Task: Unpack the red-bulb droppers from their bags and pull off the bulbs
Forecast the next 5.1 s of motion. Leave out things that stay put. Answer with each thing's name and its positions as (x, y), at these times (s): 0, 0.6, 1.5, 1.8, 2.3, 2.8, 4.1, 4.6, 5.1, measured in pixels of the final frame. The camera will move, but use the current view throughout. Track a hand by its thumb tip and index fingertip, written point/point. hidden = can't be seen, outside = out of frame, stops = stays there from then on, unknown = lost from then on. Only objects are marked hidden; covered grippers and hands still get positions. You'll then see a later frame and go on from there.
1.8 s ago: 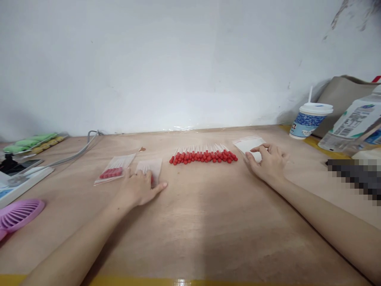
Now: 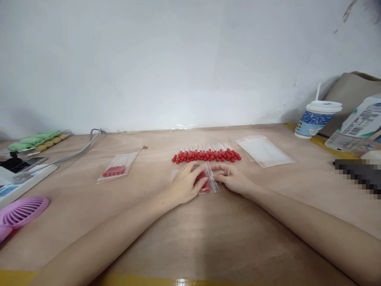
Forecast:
clear zip bag: (199, 180) (199, 182) (198, 181) (198, 182) (196, 183) (191, 183) (196, 181) stops
left hand: (206, 179)/(208, 170) (208, 175)/(215, 169) (208, 174)/(215, 177) (207, 174)/(211, 177) (207, 175)/(206, 178) (193, 166)/(203, 170) (196, 188)/(198, 171) stops
right hand: (212, 177)/(207, 171) (211, 178)/(207, 170) (211, 179)/(208, 170) (212, 178)/(213, 171) (215, 175)/(214, 181) (215, 180)/(214, 179) (203, 182)/(205, 177) (203, 180)/(206, 178) (208, 178)/(208, 178)

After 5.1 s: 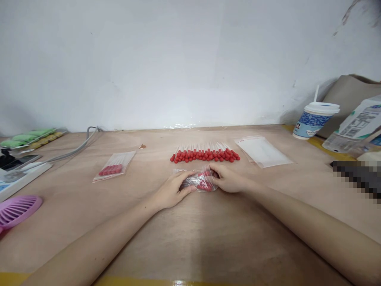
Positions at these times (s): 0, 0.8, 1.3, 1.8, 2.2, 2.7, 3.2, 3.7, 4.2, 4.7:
bunch of red-bulb droppers: hidden (206, 177) (207, 174) (234, 157) (227, 138) (217, 141) (204, 141) (223, 135) (229, 151) (217, 151)
right hand: (206, 177)/(207, 178) (214, 186)/(206, 175) (209, 176)/(206, 178) (241, 158)/(240, 159) (233, 136)/(230, 140) (220, 143)/(218, 141) (210, 147)/(206, 147) (225, 136)/(223, 134) (224, 152)/(227, 149) (208, 149)/(209, 152)

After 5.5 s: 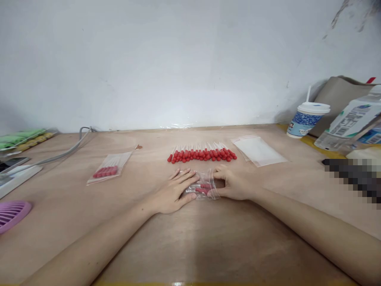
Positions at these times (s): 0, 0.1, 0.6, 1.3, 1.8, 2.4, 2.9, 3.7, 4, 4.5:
bunch of red-bulb droppers: (201, 189) (202, 190) (206, 185) (219, 183) (225, 158) (213, 145) (214, 144) (215, 148) hidden hidden
right hand: (209, 195)/(208, 188) (208, 201)/(210, 192) (210, 191)/(207, 183) (220, 188)/(220, 181) (231, 151)/(232, 147) (217, 146)/(209, 149) (218, 145)/(207, 140) (217, 149)/(210, 143) (210, 173)/(203, 169) (210, 178)/(208, 170)

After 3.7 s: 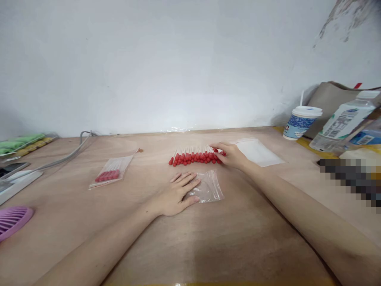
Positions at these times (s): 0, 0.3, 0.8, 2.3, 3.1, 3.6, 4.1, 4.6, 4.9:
clear zip bag: hidden (203, 188) (204, 188) (261, 155) stops
clear zip bag: (112, 171) (112, 171) (112, 171) (112, 171) (144, 196) (170, 217) (219, 184) (213, 185) (210, 184)
right hand: (217, 151)/(210, 146) (211, 175)/(204, 171) (211, 180)/(209, 172) (241, 152)/(241, 151) (226, 177)/(224, 176) (225, 178)/(222, 177) (217, 189)/(208, 180) (208, 189)/(201, 183) (195, 188)/(192, 177)

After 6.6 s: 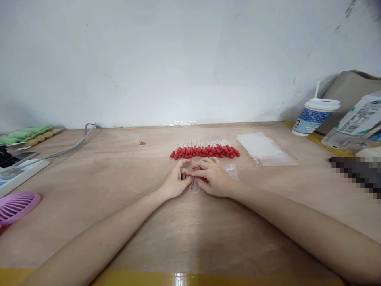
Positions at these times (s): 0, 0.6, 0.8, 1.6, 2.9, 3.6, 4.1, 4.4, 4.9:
bunch of red-bulb droppers: hidden hidden hidden hidden (204, 181) (203, 179) (201, 179) (198, 175) (193, 168)
left hand: (195, 178)/(192, 164) (197, 177)/(193, 164) (197, 177)/(193, 164) (190, 178)/(189, 171) (197, 181)/(197, 174) (198, 184)/(198, 180) (200, 184)/(202, 178) (197, 180)/(200, 171) (195, 171)/(194, 168)
right hand: (198, 179)/(187, 176) (196, 182)/(195, 186) (197, 182)/(197, 184) (198, 178)/(197, 178) (221, 180)/(216, 168) (220, 177)/(218, 170) stops

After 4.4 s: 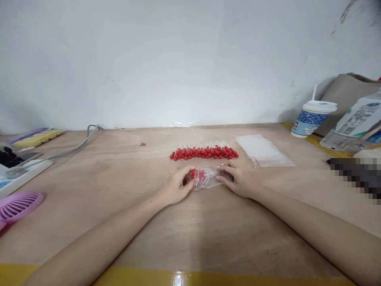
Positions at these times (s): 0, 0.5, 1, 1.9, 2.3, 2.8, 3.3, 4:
clear zip bag: (213, 177) (210, 176) (208, 177) (207, 177) (208, 177) (207, 181) stops
bunch of red-bulb droppers: (196, 175) (191, 168) (141, 132) (171, 153) stops
bunch of red-bulb droppers: (204, 173) (204, 173) (204, 173) (204, 173) (204, 173) (201, 178) (201, 180) (153, 138)
left hand: (196, 180)/(199, 172) (194, 172)/(193, 169) (142, 135)/(142, 133) (172, 159)/(172, 150) (171, 163)/(170, 149) (193, 182)/(197, 176) (192, 184)/(191, 181) (146, 143)/(145, 136)
right hand: (218, 177)/(217, 172) (219, 177)/(217, 171) (219, 178)/(217, 172) (219, 177)/(217, 171) (219, 178)/(217, 171) (218, 184)/(213, 174) stops

